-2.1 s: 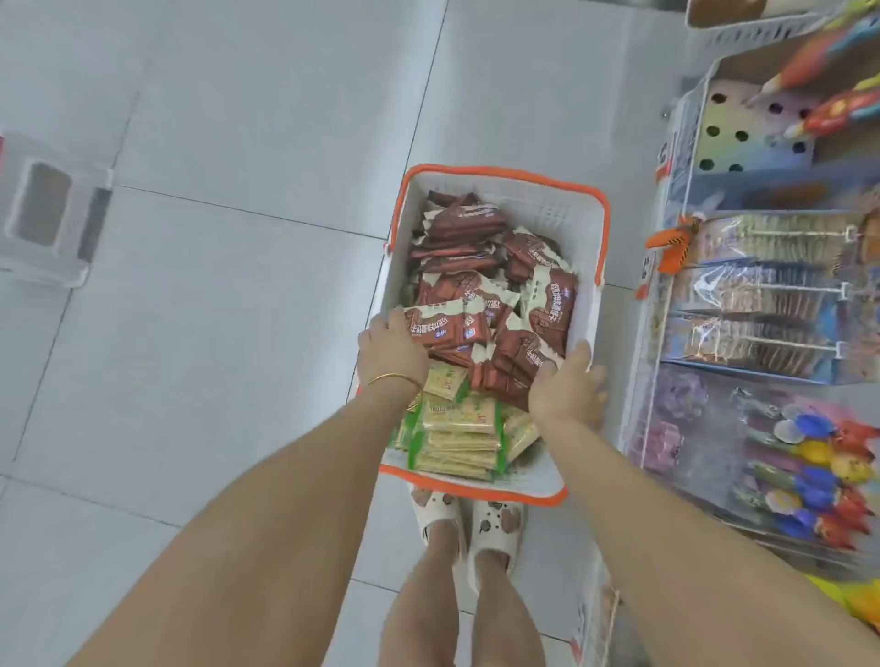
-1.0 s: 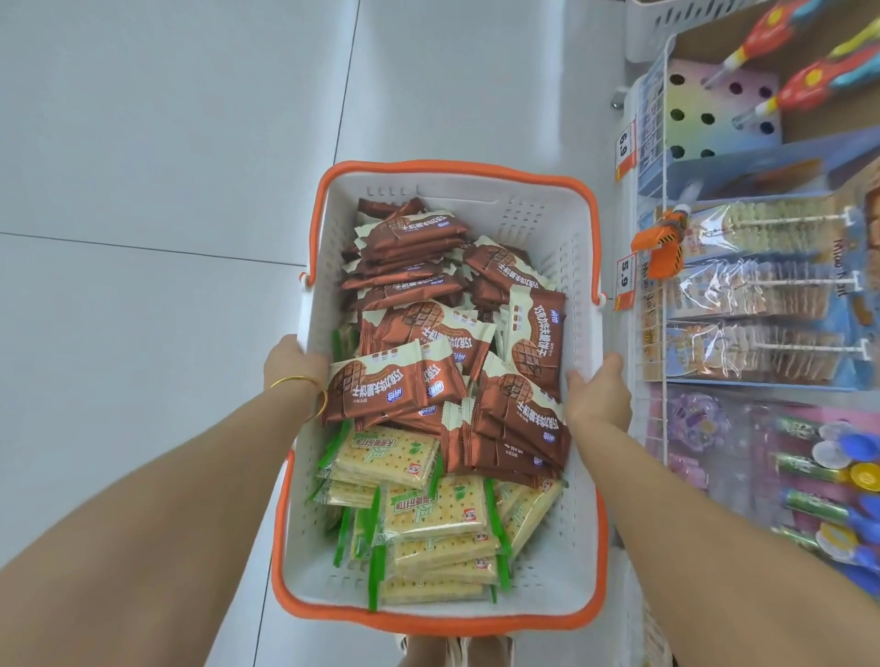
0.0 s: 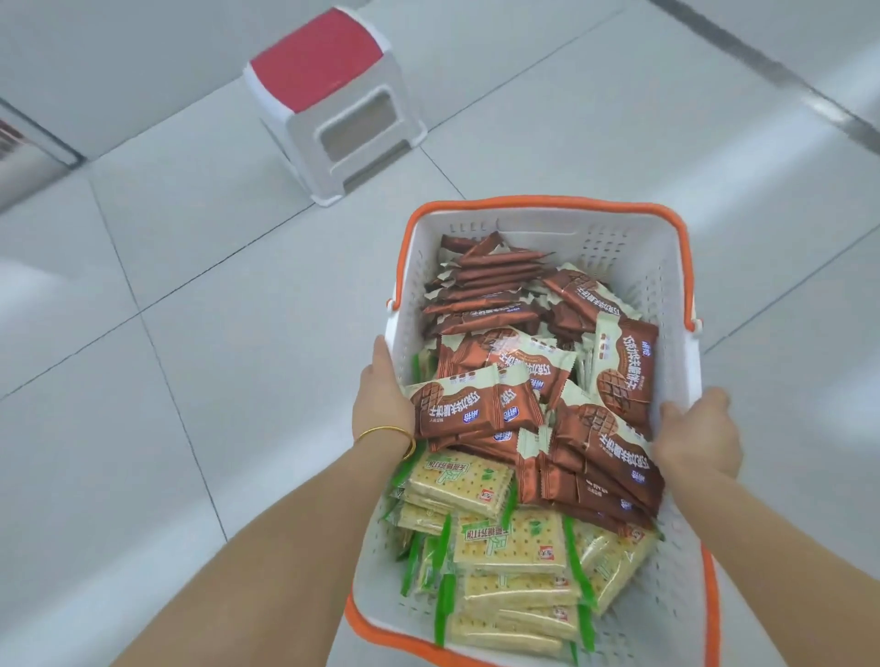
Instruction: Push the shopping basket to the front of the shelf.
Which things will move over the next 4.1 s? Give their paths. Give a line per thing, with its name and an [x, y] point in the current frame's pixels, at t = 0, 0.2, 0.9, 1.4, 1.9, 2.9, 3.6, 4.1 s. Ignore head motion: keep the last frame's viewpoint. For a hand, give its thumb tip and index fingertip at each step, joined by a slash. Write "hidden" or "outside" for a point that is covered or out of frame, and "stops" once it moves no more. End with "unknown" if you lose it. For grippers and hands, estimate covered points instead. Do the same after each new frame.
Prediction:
white shopping basket with orange handles: [539, 433] [468, 365] [234, 257] [173, 213] [191, 235] [103, 162] [126, 115] [139, 54]
left hand: [399, 384]/[379, 332] [331, 351]/[306, 300] [122, 307]/[82, 267] [67, 270]/[36, 227] [83, 262]/[78, 255] outside [49, 99]/[56, 93] [88, 29]/[96, 8]
right hand: [677, 399]/[698, 405] [585, 317]/[604, 322] [311, 185]/[317, 176] [264, 172]/[272, 169] [262, 179]/[285, 183] [195, 122]/[208, 126] [205, 91]/[203, 93] [217, 48]/[247, 55]

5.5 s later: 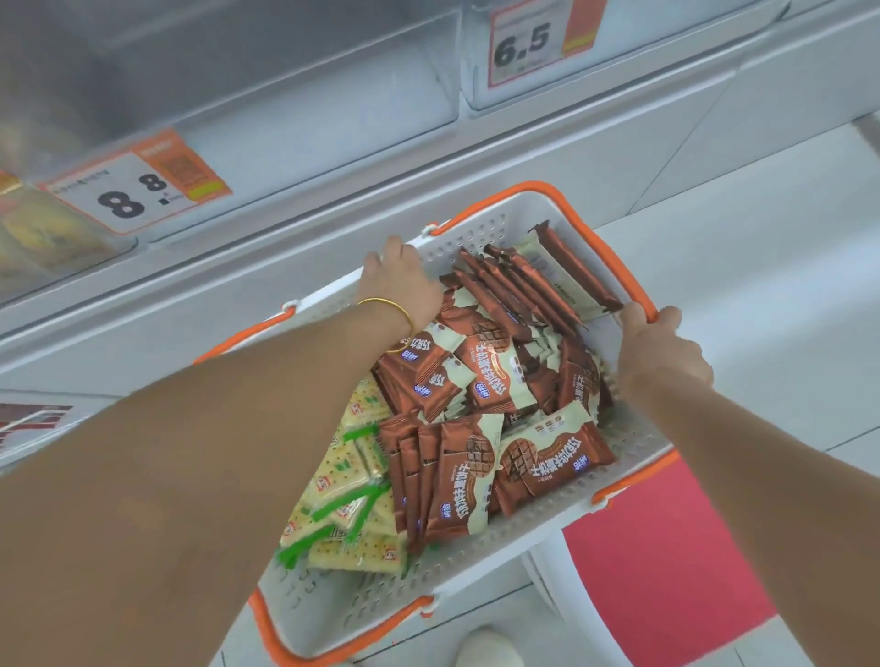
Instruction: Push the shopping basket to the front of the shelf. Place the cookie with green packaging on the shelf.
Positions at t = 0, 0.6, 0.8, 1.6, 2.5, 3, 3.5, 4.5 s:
white shopping basket with orange handles: [440, 419] [455, 398] [460, 401] [479, 400] [485, 400] [515, 361] [524, 356] [552, 342]
left hand: [429, 275]/[409, 253] [471, 269]/[446, 219] [470, 268]/[448, 219] [406, 289]/[367, 254] [409, 277]/[379, 261] [456, 246]/[422, 215] [465, 242]/[432, 206] [470, 252]/[445, 203]
right hand: [650, 380]/[638, 328] [671, 357]/[656, 307] [674, 362]/[658, 305] [439, 248]/[426, 223] [451, 247]/[430, 218] [502, 222]/[482, 184] [511, 202]/[494, 178] [521, 206]/[519, 174]

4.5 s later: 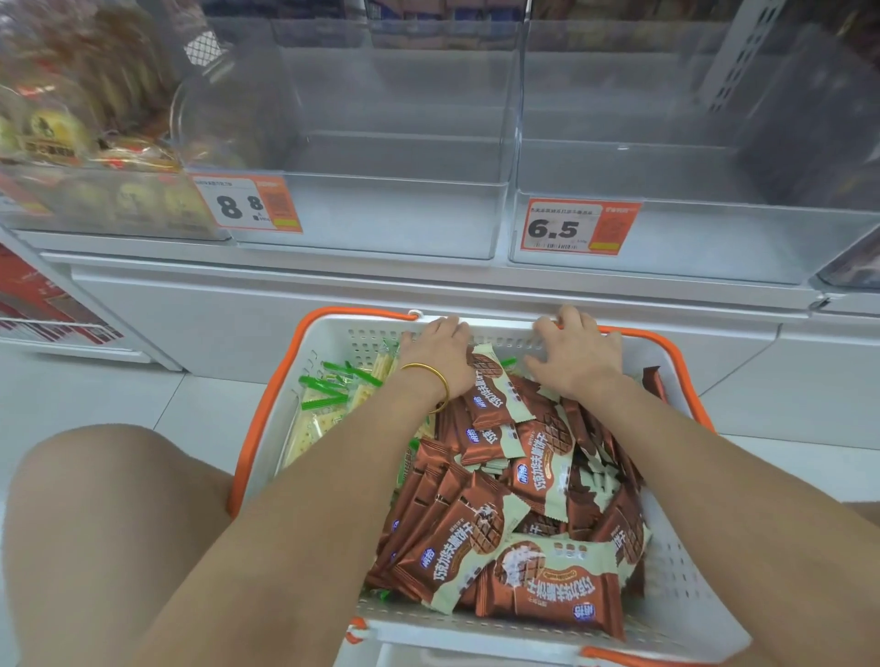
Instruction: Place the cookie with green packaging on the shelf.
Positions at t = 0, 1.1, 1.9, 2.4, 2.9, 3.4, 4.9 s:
green-edged cracker packet: hidden [423, 394] [423, 394] [423, 394] [423, 394] [423, 392] [594, 146]
clear plastic bin with 8.8 price tag: [364, 144] [359, 139] [357, 163] [348, 163] [355, 169] stops
clear plastic bin with 6.5 price tag: [681, 158] [693, 151] [704, 174] [709, 180] [706, 186] [698, 184] [698, 184]
left hand: [463, 365]/[465, 319] [433, 182]/[441, 177] [426, 217]/[441, 227] [411, 216]/[433, 224] [419, 224]/[439, 227] [430, 375]/[404, 363] [553, 129]/[526, 69]
right hand: [525, 351]/[538, 326] [573, 191]/[590, 190] [579, 208]/[586, 219] [574, 230]/[581, 229] [580, 247]/[586, 229] [483, 371]/[475, 349] [595, 151]/[625, 129]

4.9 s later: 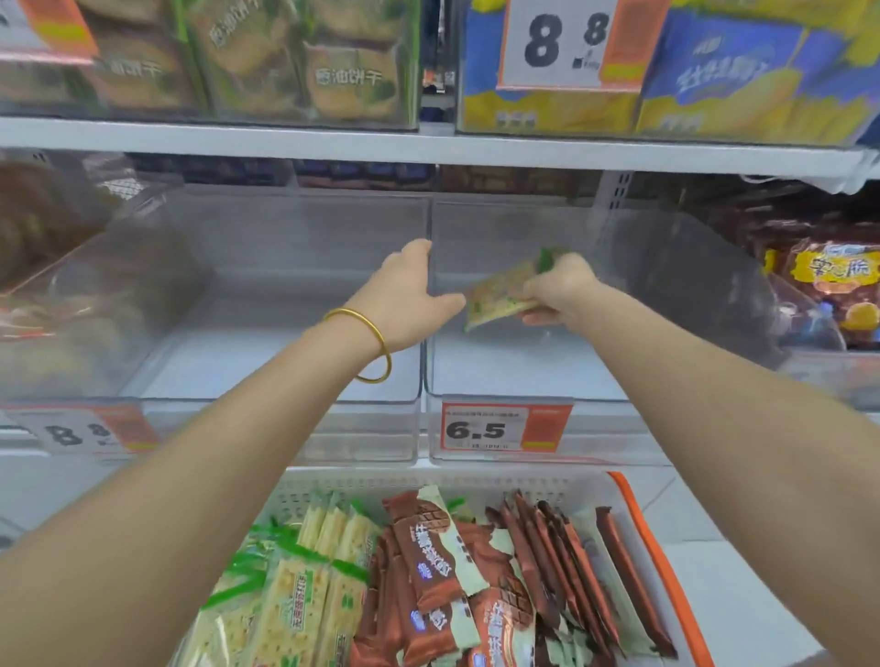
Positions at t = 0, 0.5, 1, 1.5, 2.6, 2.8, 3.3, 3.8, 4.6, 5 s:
green-edged cracker packet: [503, 292] [481, 293] [479, 290] [480, 291] [480, 308] [480, 308] [480, 308] [480, 308] hidden hidden
green-edged cracker packet: [291, 612] [291, 612] [291, 612] [291, 612] [292, 620] [295, 611] [354, 581] [433, 524] [484, 298] [486, 297]
left hand: [460, 292]/[431, 236] [444, 296]/[430, 230] [444, 295]/[431, 232] [434, 296]/[417, 234] [318, 580]/[315, 512] [315, 562]/[322, 504] [351, 538]/[365, 500] [456, 398]/[449, 421] [441, 304]/[447, 265] [440, 303]/[451, 257]
right hand: [504, 295]/[528, 274] [498, 297]/[523, 294] [491, 287]/[535, 281] [508, 275]/[525, 272] [423, 567]/[419, 565] [431, 560]/[425, 559] [373, 548]/[373, 519] [456, 488]/[457, 460] [497, 302]/[503, 297] [505, 298]/[527, 291]

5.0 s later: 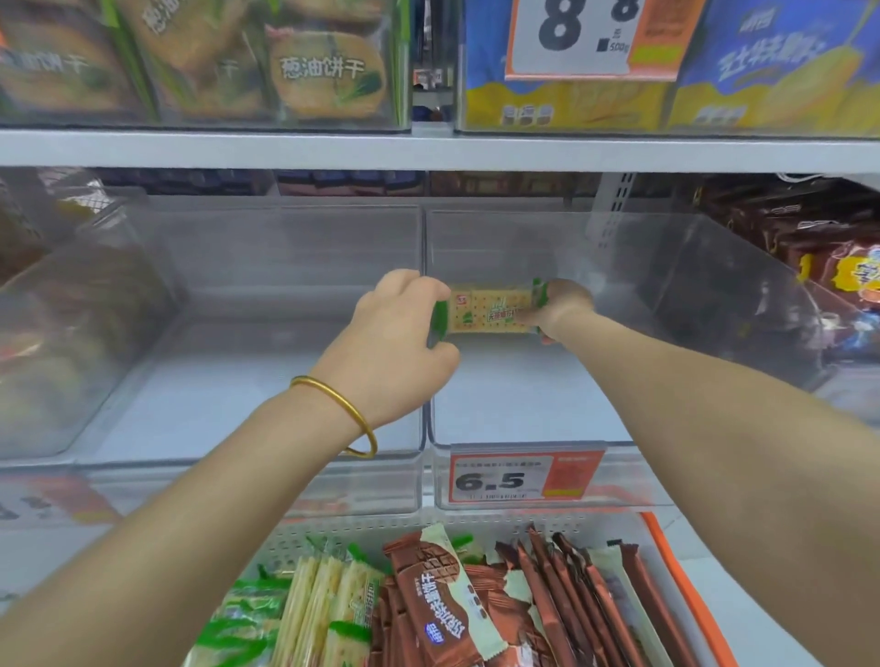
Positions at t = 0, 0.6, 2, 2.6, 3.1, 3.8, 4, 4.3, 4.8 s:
green-edged cracker packet: [345, 648] [345, 648] [357, 615] [557, 314] [488, 326] [484, 319] [480, 319] [488, 321] [488, 321]
left hand: [443, 332]/[453, 276] [455, 324]/[454, 267] [356, 648]/[343, 584] [450, 316]/[458, 304] [454, 343]/[454, 322] [455, 341]/[458, 319] [459, 342]/[459, 318] [380, 441]/[397, 441] outside/[255, 647]
right hand: [509, 313]/[531, 303] [512, 321]/[525, 310] [355, 650]/[356, 590] [575, 308]/[573, 276] [455, 303]/[452, 307] [496, 332]/[504, 269] [502, 330]/[504, 273] [479, 310]/[494, 277] outside

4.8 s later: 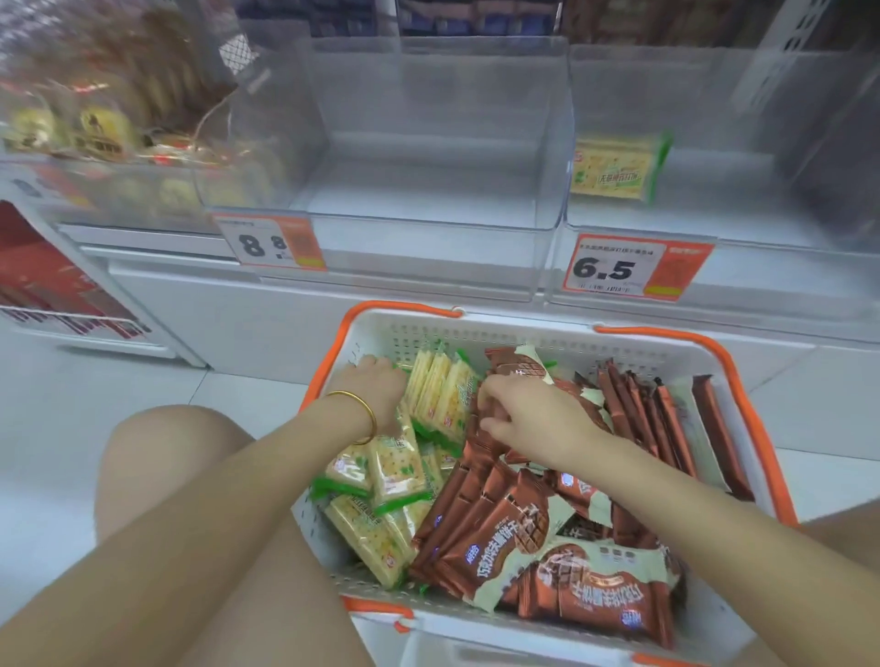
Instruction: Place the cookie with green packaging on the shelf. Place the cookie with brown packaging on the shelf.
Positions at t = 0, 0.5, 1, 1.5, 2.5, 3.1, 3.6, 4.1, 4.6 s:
green-edged cracker packet: [395, 461] [486, 361] [664, 165] [714, 130] [602, 188] [616, 178] stops
brown chocolate wafer packet: [517, 371] [517, 371] [517, 371] [517, 371] [517, 371] [517, 371] [516, 378] [506, 377] [498, 375]
left hand: [400, 424]/[392, 391] [496, 311]/[503, 285] [638, 163]/[638, 132] [625, 95]/[622, 43] [599, 151]/[599, 115] [507, 332]/[525, 334] [475, 377]/[487, 379] [477, 365]/[466, 348] [487, 376]/[472, 361]
right hand: [483, 415]/[483, 405] [489, 370]/[481, 336] [699, 155]/[660, 150] [744, 124]/[766, 104] [618, 192]/[668, 146] [609, 273]/[638, 258] [500, 400]/[539, 356] [507, 402]/[522, 337] [511, 386]/[507, 365]

